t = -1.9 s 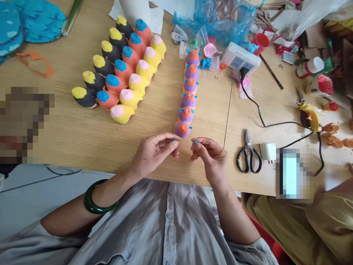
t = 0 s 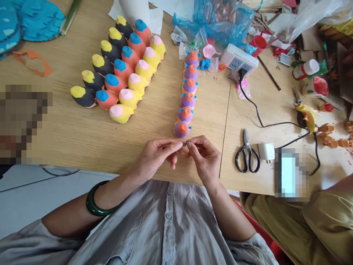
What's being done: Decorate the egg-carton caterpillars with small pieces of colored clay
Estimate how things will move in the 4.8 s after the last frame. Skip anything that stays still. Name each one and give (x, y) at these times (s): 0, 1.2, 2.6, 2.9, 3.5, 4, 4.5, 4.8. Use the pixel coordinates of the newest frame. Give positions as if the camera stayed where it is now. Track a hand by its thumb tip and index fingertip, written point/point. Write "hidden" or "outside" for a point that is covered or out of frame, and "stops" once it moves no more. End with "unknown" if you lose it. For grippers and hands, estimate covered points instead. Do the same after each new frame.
small lump of blue clay: (185, 144) (162, 147) hidden (157, 146) (156, 129) (160, 125) stops
tiny blue clay dot: hidden hidden (178, 143) (177, 142) (174, 128) hidden hidden hidden
left hand: (186, 143)/(187, 149) (182, 145)/(184, 146) (177, 143)/(177, 157) (176, 141)/(177, 140) (177, 127)/(172, 133) (180, 125)/(175, 130) stops
right hand: (186, 142)/(186, 145) (180, 147)/(177, 146) (178, 146)/(178, 146) (179, 142)/(179, 144) (198, 125)/(195, 127) (197, 125)/(194, 127) (198, 127)/(193, 127) (199, 128)/(194, 127)

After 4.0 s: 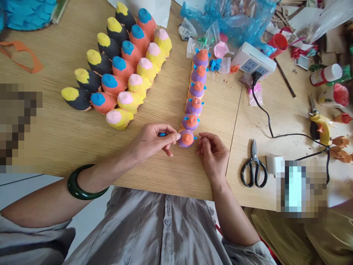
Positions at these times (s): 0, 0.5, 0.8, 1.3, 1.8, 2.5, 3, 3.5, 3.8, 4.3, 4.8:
small lump of blue clay: (162, 135) (164, 136) (163, 135) (162, 139) (153, 146) hidden hidden (185, 170) (216, 147) hidden hidden
left hand: (184, 137)/(178, 141) (187, 137)/(179, 142) (186, 137)/(178, 143) (182, 139)/(178, 139) (152, 129)/(167, 128) (167, 167)/(190, 169) (173, 177)/(174, 155) (174, 170)/(177, 153) (172, 162)/(173, 150) (169, 160)/(174, 153) (169, 159)/(176, 155)
right hand: (202, 136)/(198, 136) (203, 138)/(198, 136) (204, 139)/(199, 137) (205, 140)/(200, 136) (213, 143)/(206, 139) (160, 161)/(156, 141) (175, 173)/(162, 168) (184, 171)/(181, 167) (216, 145)/(213, 144) (235, 83)/(234, 85) (229, 58)/(230, 61)

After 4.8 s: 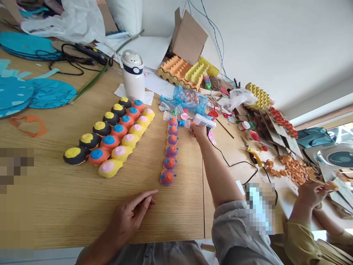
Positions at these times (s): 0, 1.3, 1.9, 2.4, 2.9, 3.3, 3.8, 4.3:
purple and orange egg-carton caterpillar: (172, 146) (169, 146) (163, 143) stops
small clear bag of blue clay: (183, 123) (189, 144) (177, 147) (173, 150) (181, 147) (185, 150) (185, 151) (182, 155)
left hand: (152, 198)/(159, 193) (164, 177)/(160, 152) (152, 167)/(150, 148) (151, 163)/(150, 147) (187, 154)/(183, 151) (186, 154)/(186, 155) (184, 158)/(184, 155) (180, 158)/(186, 151)
right hand: (189, 120)/(191, 120) (196, 147)/(198, 153) (186, 151)/(186, 154) (181, 151)/(181, 156) (186, 156)/(186, 161) (191, 153)/(193, 157) (192, 155)/(193, 159) (187, 156)/(189, 160)

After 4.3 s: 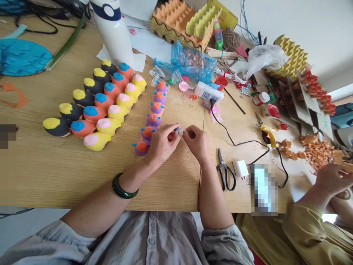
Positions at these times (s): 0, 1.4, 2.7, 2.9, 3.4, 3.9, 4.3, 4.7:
small clear bag of blue clay: (178, 131) (179, 131) (182, 136) (179, 135) (179, 139) (180, 139) (179, 141) (176, 139)
left hand: (176, 133)/(182, 125) (181, 131)/(181, 122) (181, 127)/(180, 124) (180, 125)/(177, 127) (180, 125)/(179, 131) (180, 123)/(177, 135) (184, 128)/(179, 136) (179, 126)/(175, 133)
right hand: (184, 132)/(186, 136) (186, 129)/(177, 128) (186, 126)/(183, 125) (185, 127)/(185, 128) (185, 128)/(186, 132) (186, 126)/(186, 132) (182, 128)/(185, 133) (187, 125)/(186, 129)

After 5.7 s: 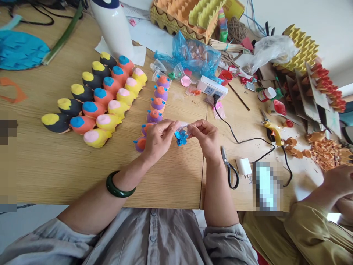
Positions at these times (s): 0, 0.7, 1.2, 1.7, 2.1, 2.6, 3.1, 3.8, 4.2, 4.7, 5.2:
small clear bag of blue clay: (181, 135) (182, 134) (181, 133) (181, 138) (181, 133) (193, 122) (196, 125) (198, 98) (186, 83) (182, 86) (182, 86)
left hand: (183, 120)/(176, 136) (185, 122)/(181, 132) (190, 127)/(186, 129) (188, 125)/(182, 132) (176, 113)/(183, 117) (152, 104)/(178, 102) (174, 121)/(176, 99) (186, 132)/(190, 128) (185, 131)/(184, 144) (189, 135)/(186, 143) (190, 136)/(189, 143)
right hand: (187, 123)/(189, 129) (188, 122)/(188, 128) (187, 121)/(188, 127) (183, 126)/(186, 130) (190, 122)/(192, 127) (201, 116)/(201, 123) (206, 119)/(205, 123) (205, 93)/(208, 100) (191, 83)/(196, 84) (199, 94)/(199, 103) (218, 123)/(212, 122)

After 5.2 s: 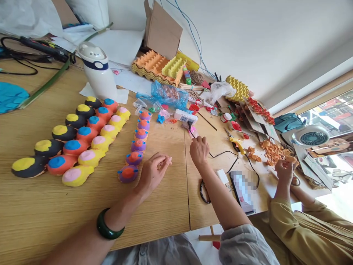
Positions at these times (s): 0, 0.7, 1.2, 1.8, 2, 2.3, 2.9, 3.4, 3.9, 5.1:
small clear bag of bright pink clay: (192, 130) (192, 130) (178, 133) (174, 132) (171, 133) stops
small clear bag with pale pink clay: hidden hidden hidden hidden hidden (186, 126) (185, 125) (163, 155) (165, 158) (167, 163)
left hand: (171, 158)/(171, 164) (169, 160)/(174, 161) (172, 159)/(171, 169) (170, 160)/(174, 162) (172, 159)/(170, 170) (173, 161)/(172, 171) (173, 160)/(172, 170) (166, 148)/(170, 154) (168, 156)/(172, 158) (172, 167)/(168, 173)
right hand: (194, 142)/(189, 143) (199, 129)/(197, 131) (188, 128)/(190, 129) (183, 128)/(183, 127) (188, 129)/(188, 125) (194, 133)/(190, 132) (188, 125)/(185, 126) (167, 155)/(163, 152) (176, 142)/(172, 140) (102, 129)/(102, 131)

